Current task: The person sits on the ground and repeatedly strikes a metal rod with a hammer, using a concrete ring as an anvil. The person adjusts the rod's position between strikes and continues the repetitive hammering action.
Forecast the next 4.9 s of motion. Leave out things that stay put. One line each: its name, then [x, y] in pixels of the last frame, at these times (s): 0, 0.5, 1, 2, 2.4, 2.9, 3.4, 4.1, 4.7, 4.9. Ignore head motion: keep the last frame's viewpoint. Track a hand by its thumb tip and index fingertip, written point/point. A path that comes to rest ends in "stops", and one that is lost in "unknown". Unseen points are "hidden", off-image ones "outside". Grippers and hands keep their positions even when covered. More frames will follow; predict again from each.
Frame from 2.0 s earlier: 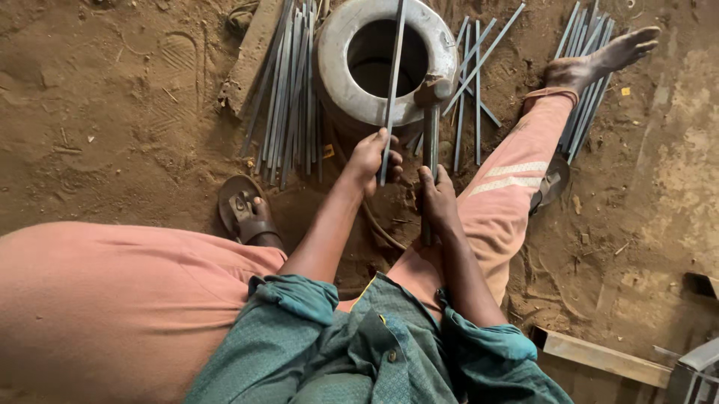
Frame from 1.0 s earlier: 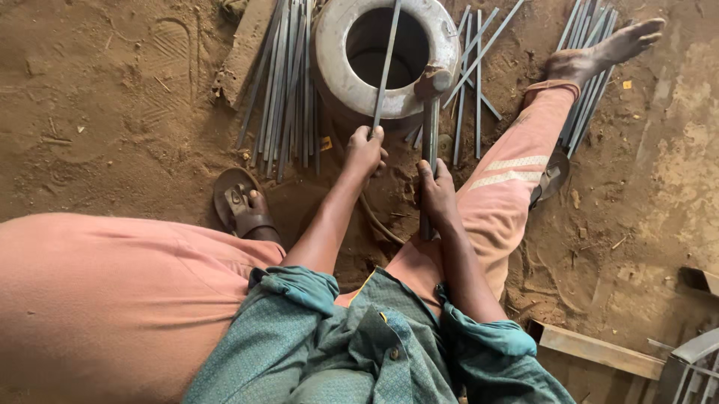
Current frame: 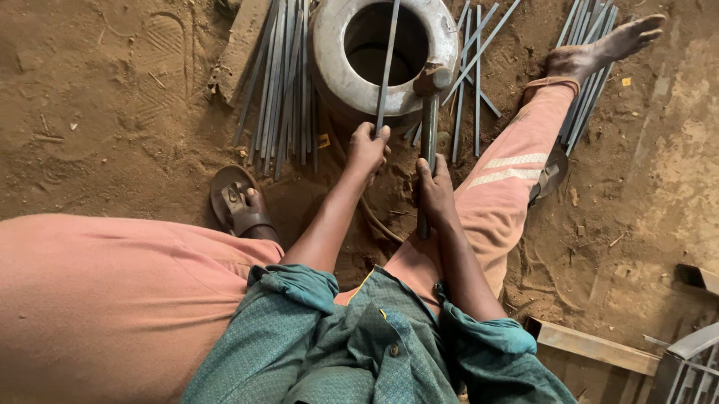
square metal rod: [391, 43] [387, 49] [389, 44] [397, 45] [402, 39] [387, 22] [390, 23] [391, 39] [407, 39] [407, 39]
hammer with metal handle: [428, 141] [433, 141] [445, 62] [418, 144] [419, 143] [422, 142] [444, 65] [425, 138] [424, 156] [424, 155]
left hand: [391, 122]/[386, 133] [379, 118]/[388, 133] [383, 113]/[386, 135] [402, 94]/[413, 95] [415, 89]/[419, 98] [384, 118]/[375, 121] [379, 130]/[379, 133] [399, 110]/[403, 122] [409, 80]/[426, 104] [403, 76]/[427, 100]
right hand: [421, 160]/[422, 162] [425, 155]/[423, 162] [430, 88]/[428, 90] [411, 157]/[408, 168] [413, 153]/[407, 164] [420, 153]/[408, 161] [432, 101]/[429, 107] [418, 154]/[421, 162] [415, 160]/[414, 165] [415, 157]/[415, 163]

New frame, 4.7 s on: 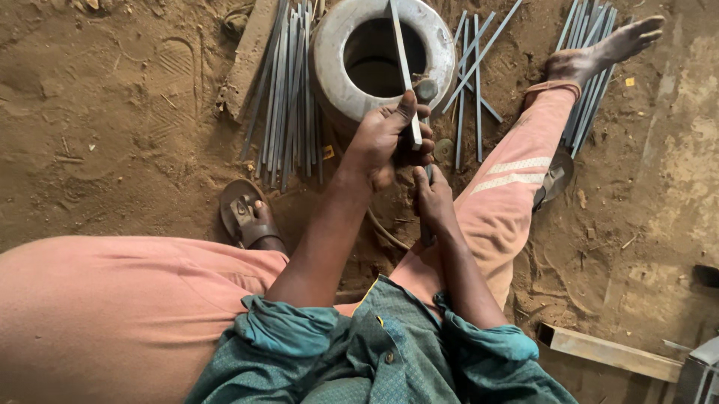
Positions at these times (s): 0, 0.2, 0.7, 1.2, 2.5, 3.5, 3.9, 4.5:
hammer with metal handle: [427, 164] [427, 163] [429, 150] [467, 88] [436, 148] [435, 146] [475, 83] [442, 139]
left hand: [406, 92]/[424, 114] [399, 89]/[425, 111] [386, 131]/[388, 147] [392, 142]/[387, 152] [405, 97]/[420, 115] [401, 120]/[398, 127] [392, 124]/[392, 143] [395, 108]/[410, 126]
right hand: [418, 168]/[417, 173] [417, 165]/[418, 171] [426, 165]/[418, 168] [452, 120]/[448, 112] [426, 164]/[429, 173] [430, 160]/[427, 172] [457, 119]/[450, 117] [433, 158]/[435, 168]

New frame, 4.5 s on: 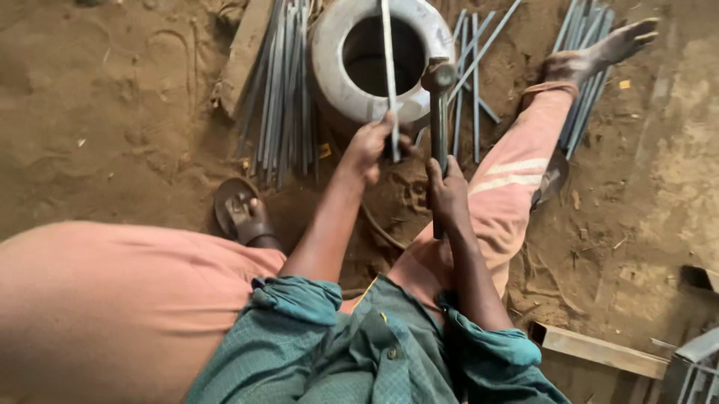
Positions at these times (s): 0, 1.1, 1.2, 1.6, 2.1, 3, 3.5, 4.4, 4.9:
square metal rod: [389, 58] [397, 46] [397, 48] [396, 47] [395, 48] [398, 52] [391, 51] [377, 65] [401, 91]
hammer with metal handle: [439, 139] [431, 152] [430, 152] [431, 151] [431, 150] [429, 152] [430, 150] [429, 148] [502, 167]
left hand: [392, 107]/[407, 125] [400, 84]/[422, 89] [398, 84]/[417, 86] [394, 82]/[413, 79] [393, 82]/[419, 78] [396, 79]/[419, 86] [395, 89]/[414, 92] [381, 113]/[393, 124] [405, 145]/[404, 148]
right hand: [430, 158]/[432, 167] [421, 167]/[423, 178] [422, 167]/[423, 178] [422, 167]/[424, 177] [422, 168]/[423, 176] [421, 166]/[422, 176] [421, 166]/[422, 177] [421, 166]/[422, 177] [498, 176]/[478, 179]

